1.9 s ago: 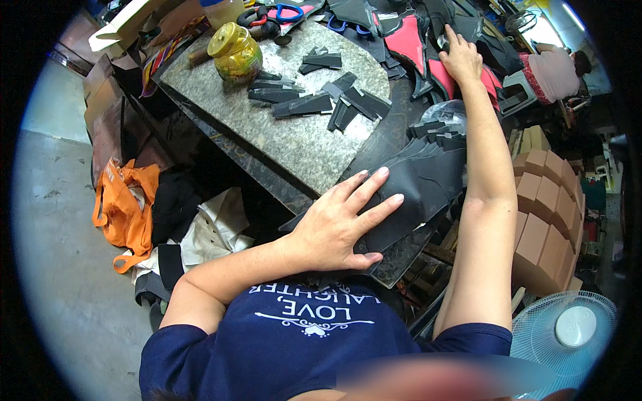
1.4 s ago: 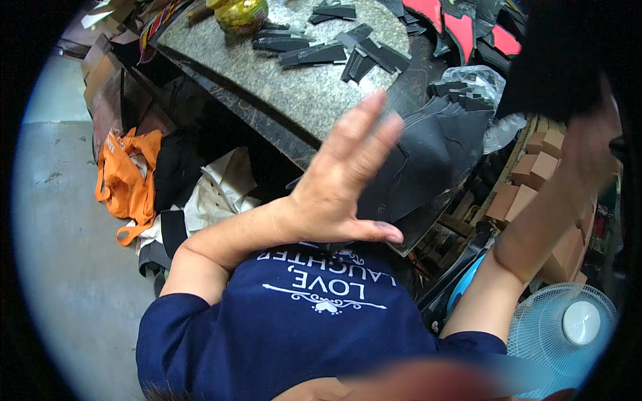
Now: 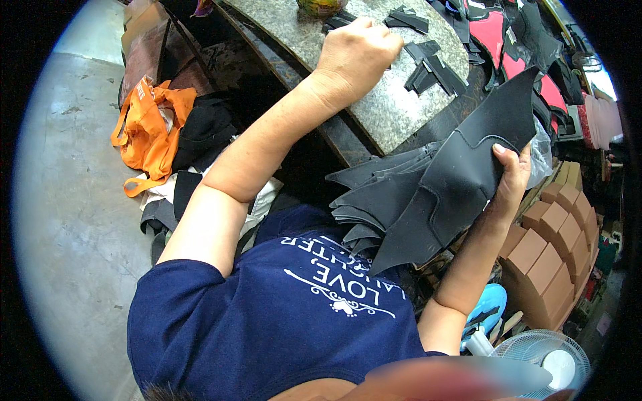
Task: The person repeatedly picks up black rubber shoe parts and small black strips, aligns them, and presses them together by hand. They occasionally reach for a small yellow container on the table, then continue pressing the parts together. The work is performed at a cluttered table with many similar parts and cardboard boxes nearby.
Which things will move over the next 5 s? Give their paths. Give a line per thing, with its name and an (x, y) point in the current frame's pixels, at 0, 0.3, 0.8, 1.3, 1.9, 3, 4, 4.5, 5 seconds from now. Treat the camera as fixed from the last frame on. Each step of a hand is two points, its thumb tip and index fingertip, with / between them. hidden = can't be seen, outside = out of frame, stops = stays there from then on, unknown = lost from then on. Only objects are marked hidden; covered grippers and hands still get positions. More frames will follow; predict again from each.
black and pink shoe upper: (461, 175) (464, 180) (471, 191) (465, 206) (457, 208) (467, 212) (455, 228) stops
small black strip: hidden (396, 40) (424, 61) (457, 116) (468, 128) (475, 137) (473, 150) (473, 152) (477, 154)
left hand: (386, 49)/(390, 42) (386, 47)/(391, 30) (412, 58)/(423, 48) (451, 101)/(461, 105) (470, 114)/(481, 113) (479, 162)/(494, 122) (470, 138)/(483, 132) (473, 141)/(486, 134) (473, 153)/(483, 141)
right hand: (497, 147)/(512, 117) (503, 151)/(514, 122) (506, 169)/(521, 136) (493, 186)/(499, 160) (483, 188)/(483, 166) (511, 178)/(512, 166) (477, 184)/(497, 164) stops

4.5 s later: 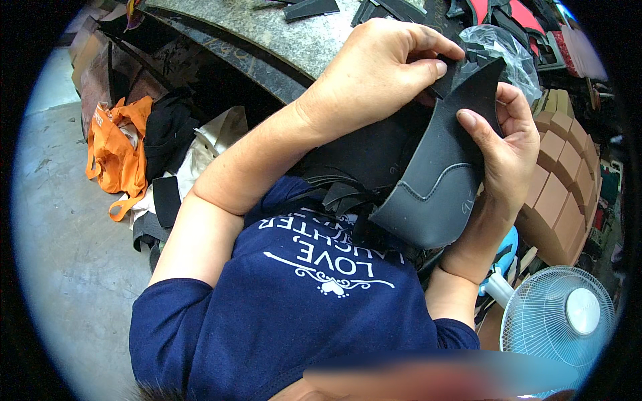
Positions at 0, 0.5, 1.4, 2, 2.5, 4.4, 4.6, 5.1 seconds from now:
black and pink shoe upper: (441, 168) (443, 167) (451, 170) (447, 192) (482, 253) hidden hidden hidden
small black strip: (445, 76) (450, 79) (461, 77) (473, 102) (553, 194) hidden hidden hidden
left hand: (443, 65)/(457, 56) (446, 78)/(455, 64) (458, 109)/(466, 70) (460, 130)/(473, 84) (484, 266)/(517, 171) outside outside outside
right hand: (459, 110)/(477, 84) (457, 112)/(474, 86) (478, 89)/(479, 90) (488, 98)/(487, 95) (582, 187)/(569, 177) outside outside outside

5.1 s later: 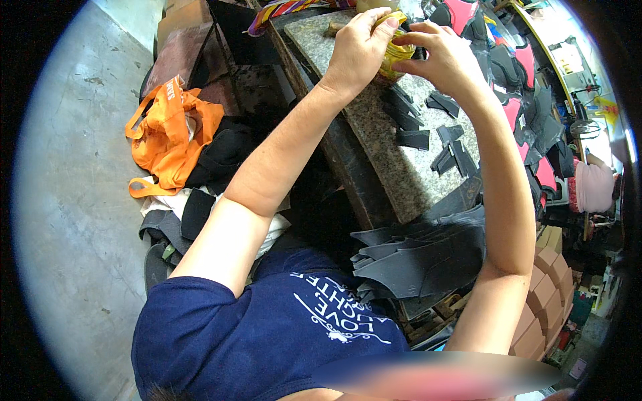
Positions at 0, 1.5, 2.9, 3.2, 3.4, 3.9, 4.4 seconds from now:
yellow glue jar: (395, 55) (395, 55) (408, 58) (407, 53) (397, 60) (390, 52) (394, 63)
yellow jar lid: (392, 20) (397, 23) (405, 43) (404, 42) (401, 41) stops
left hand: (393, 22)/(389, 12) (395, 23)/(397, 15) (417, 68)/(426, 45) (413, 68)/(419, 35) (410, 66)/(389, 15) (410, 65)/(390, 23) (399, 61)/outside
right hand: (398, 64)/(401, 38) (403, 58)/(401, 41) (420, 76)/(412, 52) (434, 56)/(431, 39) (418, 58)/(417, 37) (450, 95)/(458, 97) (513, 133)/(534, 118)

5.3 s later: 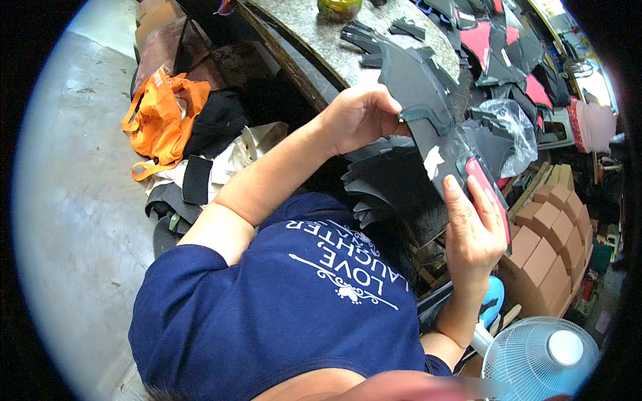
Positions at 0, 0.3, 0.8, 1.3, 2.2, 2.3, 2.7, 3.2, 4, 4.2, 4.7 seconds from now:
black and pink shoe upper: (446, 145) (432, 132) (440, 106) (408, 110) (401, 98) (401, 98) (401, 98) (401, 98) (410, 92) (424, 88) (426, 91)
left hand: (392, 106)/(420, 87) (379, 116)/(399, 78) (346, 66)/(382, 44) (366, 84)/(348, 57) outside outside outside outside (362, 40)/(359, 29) (393, 37)/(394, 20) (410, 37)/(419, 25)
right hand: (453, 209)/(447, 177) (457, 207)/(440, 179) (454, 170)/(448, 146) (437, 163)/(437, 113) (349, 9)/outside (350, 12)/outside outside outside (425, 54)/(406, 28) (435, 34)/(404, 11) (426, 15)/(397, 1)

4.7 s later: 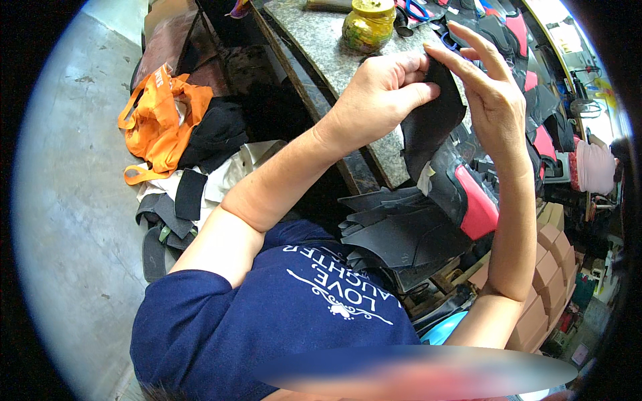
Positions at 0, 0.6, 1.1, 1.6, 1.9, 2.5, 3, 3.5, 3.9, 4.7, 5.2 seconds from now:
black and pink shoe upper: (439, 152) (441, 158) (437, 158) (438, 159) (433, 160) (440, 167) (422, 169) (419, 153) (464, 98) (486, 96) (486, 95)
black shoe upper: hidden hidden hidden hidden hidden hidden hidden hidden hidden (556, 129) (566, 109)
left hand: (436, 92)/(448, 77) (420, 74)/(431, 69) (414, 73)/(424, 67) (420, 82)/(433, 73) (414, 83)/(427, 79) (410, 76)/(423, 67) (375, 82)/(369, 66) (358, 105)/(356, 73) (371, 58)/(371, 32) (475, 62)/(472, 51) (474, 61)/(475, 55)
right hand: (459, 68)/(431, 47) (470, 96)/(433, 73) (473, 106)/(439, 80) (433, 136)/(434, 68) (490, 147)/(454, 99) (445, 163)/(438, 92) (476, 239)/(500, 176) (449, 268)/(490, 216) (498, 256)/(553, 219) (539, 129)/(563, 128) (558, 115)/(586, 133)

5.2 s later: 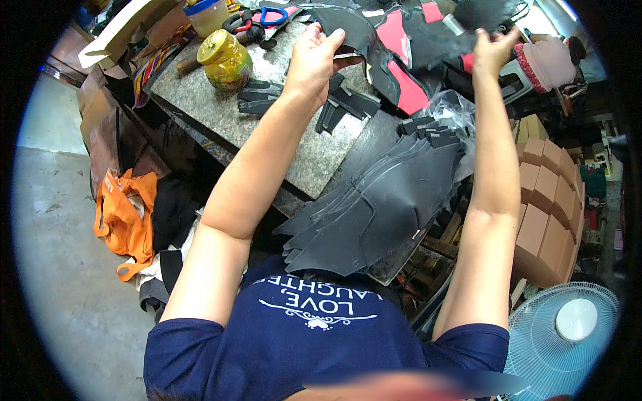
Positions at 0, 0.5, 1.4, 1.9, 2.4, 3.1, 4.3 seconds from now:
black and pink shoe upper: (373, 55) (392, 99) hidden hidden hidden hidden hidden
black shoe upper: (481, 18) (473, 60) (408, 220) (393, 210) (393, 210) (398, 231) (394, 233)
small black strip: hidden (274, 125) (274, 125) (288, 133) (301, 141) (359, 154) (373, 160)
left hand: (342, 30)/(343, 23) (375, 95)/(358, 54) (364, 208)/(361, 181) (292, 120)/(292, 119) (297, 134)/(307, 127) (361, 143)/(374, 133) (372, 147)/(386, 133)

